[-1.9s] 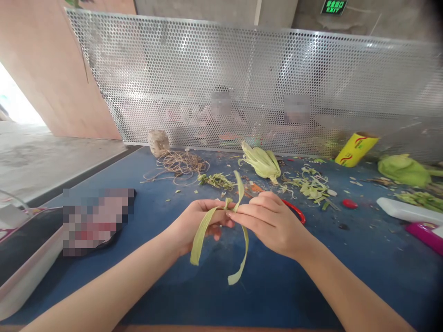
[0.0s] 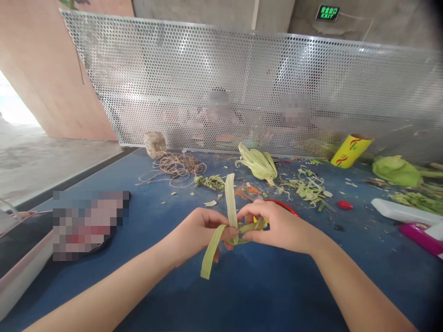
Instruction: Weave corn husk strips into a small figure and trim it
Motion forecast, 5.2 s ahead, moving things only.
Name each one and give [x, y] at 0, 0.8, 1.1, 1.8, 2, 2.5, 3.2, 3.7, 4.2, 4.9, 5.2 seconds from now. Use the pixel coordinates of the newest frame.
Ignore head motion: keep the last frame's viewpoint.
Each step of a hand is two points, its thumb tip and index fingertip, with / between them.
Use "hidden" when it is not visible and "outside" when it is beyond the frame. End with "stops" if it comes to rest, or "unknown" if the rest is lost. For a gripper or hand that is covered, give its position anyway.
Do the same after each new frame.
pale green woven corn husk strips: [234, 231] [222, 237] [219, 243] [238, 230] [236, 225] [237, 234] [236, 236] [233, 238] [233, 245] [233, 248] [230, 249]
left hand: [243, 235]/[238, 243] [239, 240]/[239, 245] [228, 242]/[232, 246] [244, 230]/[245, 239] [235, 215]/[242, 232] [239, 223]/[237, 244] [236, 228]/[235, 245] [237, 225]/[237, 245] [237, 234]/[236, 252] stops
right hand: [245, 235]/[237, 225] [237, 240]/[223, 232] [231, 237]/[217, 236] [240, 201]/[241, 208] [246, 203]/[238, 211] [247, 226]/[226, 223] [240, 231]/[234, 213] [249, 238]/[233, 241] [243, 244]/[234, 249] [241, 242]/[231, 244] [237, 251]/[229, 256]

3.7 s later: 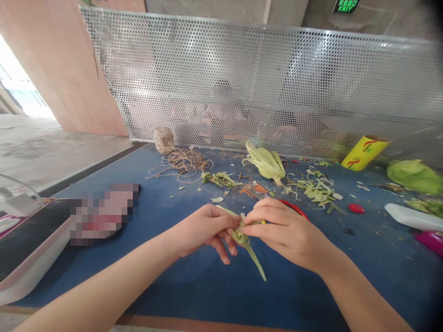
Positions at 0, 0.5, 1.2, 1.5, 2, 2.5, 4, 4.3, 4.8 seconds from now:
pale green woven corn husk strips: [241, 232] [241, 240] [241, 242] [237, 243] [243, 232] [248, 223] [260, 212] stops
left hand: [246, 220]/[245, 239] [245, 229]/[244, 246] [243, 231]/[245, 247] [243, 229]/[246, 248] [235, 246]/[257, 234] [247, 235]/[252, 229] [252, 222]/[243, 194] [245, 220]/[239, 187] [243, 227]/[250, 199]
right hand: [257, 233]/[241, 235] [251, 239]/[241, 243] [250, 237]/[239, 238] [245, 245]/[236, 250] [249, 232]/[246, 236] [248, 228]/[244, 218] [246, 232]/[241, 203] [243, 227]/[237, 214] [240, 224]/[239, 228]

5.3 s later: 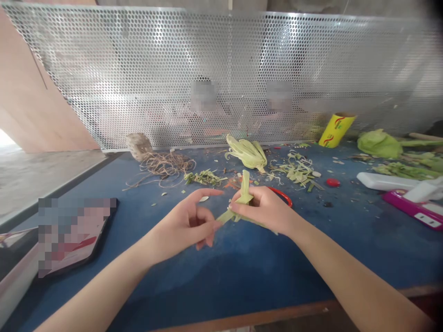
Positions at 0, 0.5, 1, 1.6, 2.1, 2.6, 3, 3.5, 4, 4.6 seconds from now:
pale green woven corn husk strips: [240, 204] [235, 203] [233, 211] [222, 220] [230, 206] [227, 203] [223, 207] [219, 211] stops
left hand: [222, 221]/[222, 195] [224, 224]/[224, 196] [201, 216]/[216, 187] [218, 217]/[233, 211] [227, 223]/[220, 202] [224, 230]/[231, 203] [223, 212]/[228, 208] [219, 210]/[219, 211] [218, 210]/[219, 210] [216, 201]/[216, 225]
right hand: [229, 208]/[232, 207] [225, 216]/[222, 210] [228, 216]/[226, 209] [219, 229]/[218, 226] [222, 217]/[223, 211] [225, 211]/[223, 197] [228, 213]/[222, 188] [229, 218]/[222, 182] [238, 208]/[225, 181] [214, 220]/[210, 209]

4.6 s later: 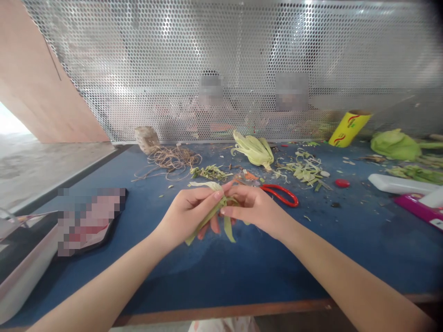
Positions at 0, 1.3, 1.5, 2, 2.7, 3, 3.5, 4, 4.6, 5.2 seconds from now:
pale green woven corn husk strips: [224, 202] [223, 201] [221, 205] [220, 207] [233, 199] [230, 203] [225, 200] [222, 202] [217, 205] [224, 205]
left hand: [224, 194]/[222, 218] [216, 188]/[221, 215] [220, 191]/[219, 210] [211, 182]/[221, 192] [230, 218]/[229, 189] [232, 213]/[237, 207] [223, 202]/[226, 207] [217, 187]/[228, 181] [213, 189]/[217, 201] [229, 206]/[233, 204]
right hand: [221, 212]/[217, 202] [223, 208]/[221, 203] [218, 208]/[216, 214] [214, 218]/[211, 212] [228, 199]/[229, 197] [229, 204]/[223, 187] [233, 209]/[230, 183] [227, 209]/[222, 189] [214, 214]/[212, 215] [229, 209]/[223, 190]

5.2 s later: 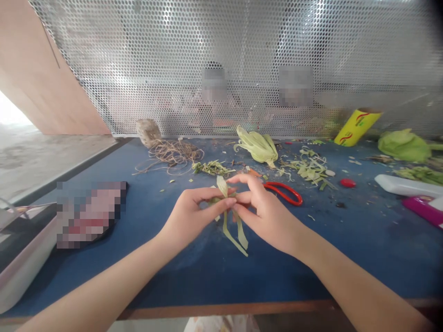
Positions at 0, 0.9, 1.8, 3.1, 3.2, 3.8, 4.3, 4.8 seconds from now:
pale green woven corn husk strips: [227, 202] [231, 206] [231, 205] [232, 202] [230, 203] [232, 200] [240, 199] [235, 206]
left hand: [233, 203]/[236, 201] [229, 212]/[221, 189] [234, 215]/[219, 188] [237, 217]/[227, 177] [239, 222]/[231, 181] [231, 208]/[235, 207] [231, 206]/[233, 181] [227, 211]/[222, 176]
right hand: [232, 206]/[227, 186] [228, 212]/[224, 207] [230, 207]/[232, 206] [234, 199]/[239, 198] [232, 203]/[239, 204] [230, 204]/[238, 206] [245, 189]/[245, 187] [237, 214]/[236, 210]

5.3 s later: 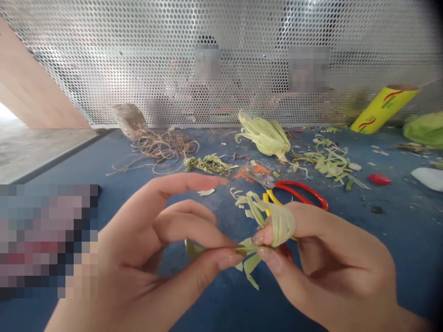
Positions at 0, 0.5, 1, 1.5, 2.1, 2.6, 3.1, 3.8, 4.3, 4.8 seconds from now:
pale green woven corn husk strips: [255, 242] [245, 235] [248, 231] [239, 251] [229, 232] [216, 214] [221, 218] [224, 227] [228, 225] [226, 230]
left hand: [225, 251]/[220, 187] [227, 241]/[230, 209] [223, 233]/[225, 212] [245, 235]/[252, 225] [238, 215]/[236, 211] [225, 201]/[234, 194] [224, 197]/[233, 196] [228, 202]/[235, 207] [224, 233]/[229, 245] [235, 241]/[231, 248]
right hand: [257, 246]/[262, 248] [250, 248]/[252, 244] [246, 235]/[250, 237] [230, 273]/[234, 276] [232, 238]/[231, 241] [211, 250]/[218, 220] [210, 242]/[240, 235] [221, 246]/[229, 209] [244, 227]/[226, 178] [246, 221]/[224, 190]

